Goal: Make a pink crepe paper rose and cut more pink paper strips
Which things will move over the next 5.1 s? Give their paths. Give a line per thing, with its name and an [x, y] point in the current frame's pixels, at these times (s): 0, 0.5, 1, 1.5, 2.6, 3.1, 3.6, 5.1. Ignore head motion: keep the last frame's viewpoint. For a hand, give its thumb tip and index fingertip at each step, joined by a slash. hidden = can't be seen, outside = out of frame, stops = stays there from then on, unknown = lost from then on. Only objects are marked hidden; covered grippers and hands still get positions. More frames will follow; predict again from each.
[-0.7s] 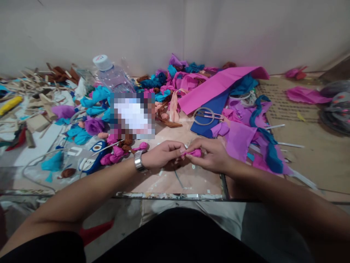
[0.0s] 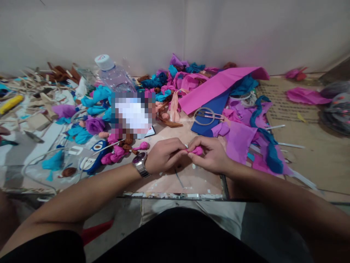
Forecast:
pink crepe paper rose: [197, 150] [197, 156] [197, 155] [197, 155] [197, 162] [184, 130] [185, 131] [186, 134]
thin roll of tape: [204, 116] [204, 116] [204, 116] [204, 116] [204, 116] [203, 116] [189, 138] [186, 135]
left hand: [188, 154]/[187, 154] [192, 152]/[184, 160] [189, 155]/[186, 157] [187, 159]/[185, 156] [190, 161]/[183, 167] [181, 135]/[181, 143] [181, 137]/[184, 144] [180, 141]/[186, 144]
right hand: [189, 154]/[189, 151] [190, 159]/[189, 158] [188, 158]/[191, 155] [186, 159]/[189, 156] [189, 164]/[194, 163] [199, 132]/[199, 118] [193, 140]/[195, 138] [196, 146]/[186, 145]

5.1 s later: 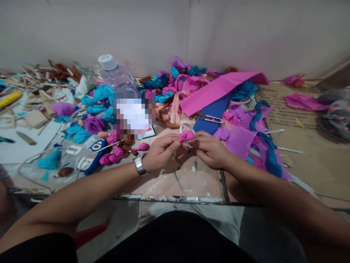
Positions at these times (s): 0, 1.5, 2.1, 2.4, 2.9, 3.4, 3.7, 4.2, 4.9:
pink crepe paper rose: [187, 136] [185, 133] [190, 142] [186, 137] [180, 129] [182, 132] [188, 141] [181, 134] [184, 140]
thin roll of tape: [186, 137] [187, 142] [186, 146] [186, 148] [183, 146] [180, 151] [180, 150] [182, 147] [180, 155]
left hand: [181, 143]/[186, 146] [178, 141]/[185, 143] [182, 147]/[188, 149] [179, 145]/[184, 149] [176, 135]/[180, 143] [176, 138]/[178, 147] [180, 146]/[179, 152] [173, 135]/[171, 146] [176, 138]/[170, 148]
right hand: [196, 148]/[186, 148] [192, 150]/[184, 148] [193, 148]/[194, 152] [194, 151]/[184, 151] [192, 152]/[182, 151] [187, 159]/[181, 155] [187, 157]/[187, 155] [189, 156]/[186, 154] [189, 170]/[186, 164]

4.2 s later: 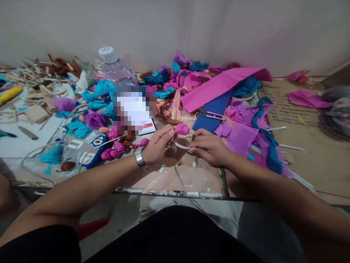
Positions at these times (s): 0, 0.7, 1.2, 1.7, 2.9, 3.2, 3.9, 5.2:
pink crepe paper rose: [182, 129] [185, 136] [186, 138] [185, 140] [192, 145] [193, 147] [194, 149] [195, 151]
thin roll of tape: [183, 142] [182, 150] [183, 146] [183, 148] [182, 135] [182, 136] [183, 138] [185, 139]
left hand: [174, 130]/[173, 141] [177, 133]/[172, 143] [181, 136]/[172, 147] [181, 137]/[171, 146] [183, 145]/[181, 154] [185, 148]/[184, 155] [184, 151]/[188, 157] [186, 153]/[188, 159]
right hand: [190, 151]/[188, 150] [190, 165]/[187, 159] [189, 155]/[187, 154] [190, 156]/[190, 156] [196, 138]/[191, 133] [194, 140]/[189, 129] [191, 140]/[196, 136] [192, 136]/[196, 134]

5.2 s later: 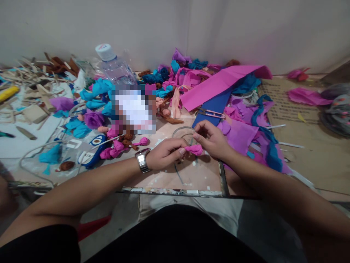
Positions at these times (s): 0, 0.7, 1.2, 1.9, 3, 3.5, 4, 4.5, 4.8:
pink crepe paper rose: [195, 150] [196, 152] [196, 152] [196, 152] [196, 152] [196, 153] [196, 155] [197, 156] [197, 153]
left hand: [186, 152]/[188, 157] [187, 153]/[188, 158] [187, 154]/[190, 157] [187, 154]/[189, 158] [187, 154]/[188, 158] [187, 155]/[186, 159] [188, 157]/[187, 160] [189, 159]/[188, 160] [188, 155]/[187, 159]

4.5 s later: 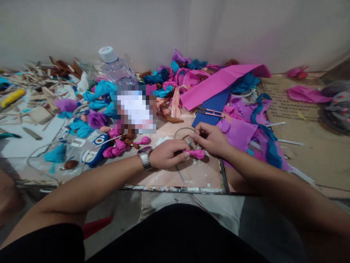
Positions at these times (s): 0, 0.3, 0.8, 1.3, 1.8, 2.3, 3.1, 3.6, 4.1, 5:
pink crepe paper rose: [197, 154] [197, 150] [196, 147] [194, 141] [194, 142] [193, 140] [196, 147] stops
thin roll of tape: [186, 138] [186, 138] [186, 136] [183, 132] [182, 132] [181, 130] [182, 129] [183, 130] [185, 137] [184, 136]
left hand: [189, 156]/[188, 158] [188, 152]/[187, 157] [188, 150]/[190, 154] [185, 144]/[187, 149] [186, 145]/[187, 149] [184, 143]/[186, 147] [187, 149]/[190, 150] [188, 152]/[191, 153] [189, 150]/[191, 150] [189, 148]/[189, 154]
right hand: [190, 135]/[198, 137] [190, 135]/[199, 136] [193, 133]/[195, 130] [195, 131]/[193, 127] [195, 131]/[195, 129] [198, 129]/[193, 127] [194, 135]/[195, 132] [194, 135]/[192, 121] [191, 138]/[192, 135] [190, 148]/[189, 143]

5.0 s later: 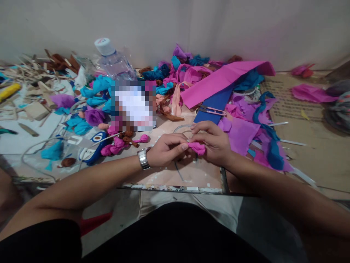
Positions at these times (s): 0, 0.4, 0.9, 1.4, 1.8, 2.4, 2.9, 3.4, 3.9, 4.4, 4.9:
pink crepe paper rose: [197, 148] [189, 129] [195, 137] [197, 138] [197, 140] [191, 127] [183, 117] [188, 124] [185, 123] [183, 121] [181, 121]
thin roll of tape: [184, 135] [179, 138] [184, 134] [179, 128] [185, 134] [177, 122] [170, 122] hidden hidden hidden hidden
left hand: [189, 147]/[189, 153] [177, 130]/[182, 137] [187, 140]/[187, 147] [188, 143]/[186, 146] [190, 139]/[187, 150] [184, 134]/[185, 134] [178, 125]/[179, 127] [182, 131]/[184, 131] [184, 133]/[184, 132] [183, 131]/[184, 132] [185, 134]/[183, 134]
right hand: [190, 147]/[189, 142] [200, 136]/[201, 130] [191, 145]/[195, 123] [191, 143]/[191, 122] [192, 145]/[190, 131] [198, 134]/[196, 130] [190, 140]/[186, 136] [193, 140]/[186, 133] [193, 138]/[188, 131] [193, 142]/[185, 129] [192, 144]/[183, 129]

